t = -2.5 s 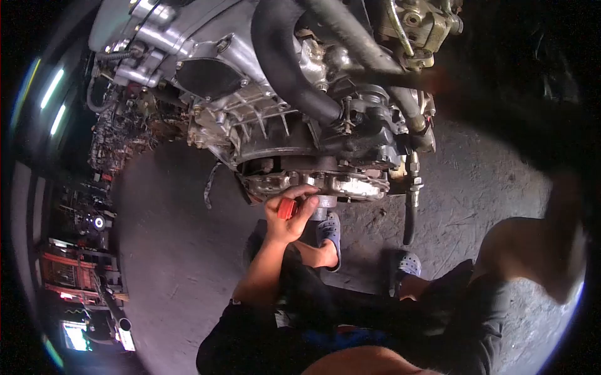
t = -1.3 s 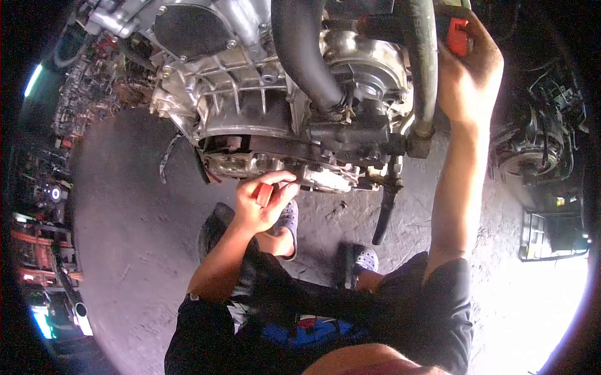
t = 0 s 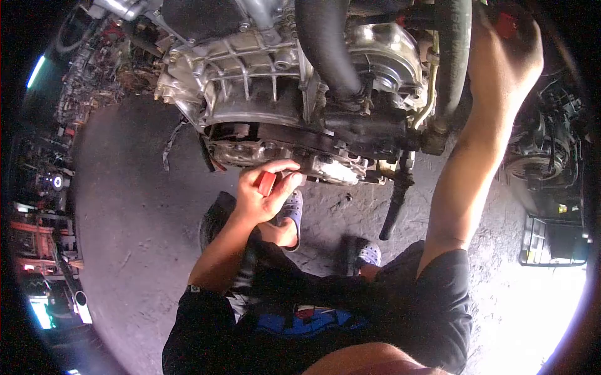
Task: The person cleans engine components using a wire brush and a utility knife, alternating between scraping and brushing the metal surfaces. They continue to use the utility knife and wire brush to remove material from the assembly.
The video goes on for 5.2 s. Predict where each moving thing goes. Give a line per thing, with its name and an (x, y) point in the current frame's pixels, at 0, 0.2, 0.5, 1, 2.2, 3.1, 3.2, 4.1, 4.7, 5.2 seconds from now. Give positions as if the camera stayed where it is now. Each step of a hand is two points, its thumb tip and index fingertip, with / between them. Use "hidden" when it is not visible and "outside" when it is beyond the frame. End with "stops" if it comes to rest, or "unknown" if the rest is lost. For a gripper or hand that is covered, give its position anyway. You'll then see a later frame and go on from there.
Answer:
black and red utility knife: (477, 20) (474, 18) (476, 20) (468, 26) (463, 39) (468, 33) (467, 33) (477, 29) (463, 29) (479, 26)
left hand: (297, 178)/(294, 167) (298, 178)/(294, 165) (296, 179)/(292, 166) (302, 176)/(299, 164) (307, 179)/(307, 170) (305, 178)/(302, 168) stops
right hand: (476, 4)/outside outside (467, 3)/(489, 1) (471, 16)/(489, 15) (464, 28)/(478, 18) (459, 18)/(483, 8) (462, 22)/(483, 11) (467, 11)/(488, 6) (460, 18)/(476, 1) (454, 1)/(505, 0)

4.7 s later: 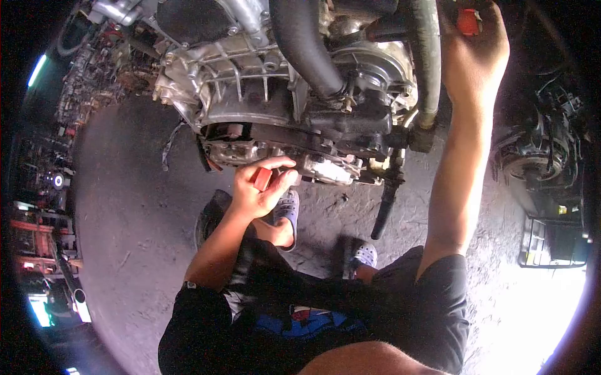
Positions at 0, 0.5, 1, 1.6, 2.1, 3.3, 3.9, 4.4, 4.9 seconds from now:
black and red utility knife: (446, 22) (461, 17) (474, 24) hidden hidden (501, 70) (514, 97) (530, 110) (541, 120)
long red-handled wire brush: (264, 178) (262, 179) (264, 177) (264, 181) (257, 173) (259, 133) (253, 70) (243, 87) (250, 79)
left hand: (293, 176)/(290, 165) (291, 177)/(290, 165) (291, 176)/(290, 164) (294, 176)/(293, 164) (279, 163)/(286, 161) (243, 150)/(240, 139) (245, 87)/(246, 69) (251, 98)/(242, 89) (252, 93)/(234, 83)
right hand: (442, 11)/outside outside (428, 13)/(436, 9) (421, 31)/(426, 20) (428, 22)/(435, 13) (457, 36)/(466, 28) (492, 67)/(496, 62) (532, 97)/(538, 97) (534, 95)/(541, 95)

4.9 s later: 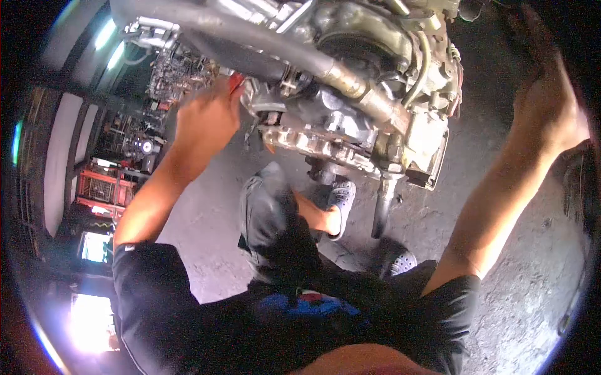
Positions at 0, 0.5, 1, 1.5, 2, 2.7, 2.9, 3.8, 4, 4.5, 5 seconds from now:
black and red utility knife: hidden hidden hidden hidden hidden (487, 6) (515, 15) hidden hidden (525, 21) (381, 10)
long red-handled wire brush: (238, 81) (244, 78) (233, 98) (260, 75) (229, 103) (257, 77) (247, 98) (235, 111) (242, 98) (255, 74) (235, 127)
left hand: (237, 90)/(228, 85) (245, 79)/(236, 78) (235, 108)/(228, 105) (253, 85)/(248, 83) (228, 115)/(226, 110) (252, 86)/(243, 82) (248, 110)/(240, 107) (240, 122)/(230, 131) (245, 108)/(235, 118) (256, 79)/(248, 81) (228, 152)/(227, 155)

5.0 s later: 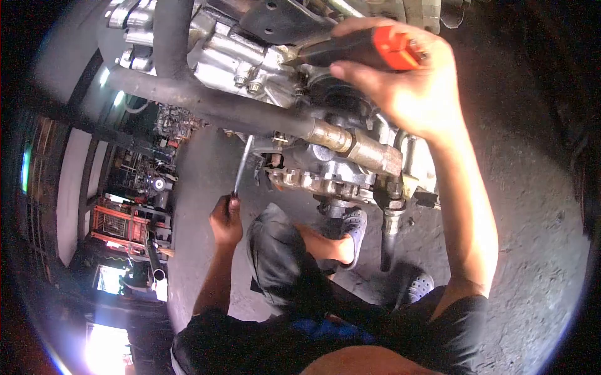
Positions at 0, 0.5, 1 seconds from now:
black and red utility knife: (357, 50) (334, 57) (339, 44)
right hand: (339, 69)/(339, 35) (324, 69)/(328, 41) (320, 56)/(321, 27)

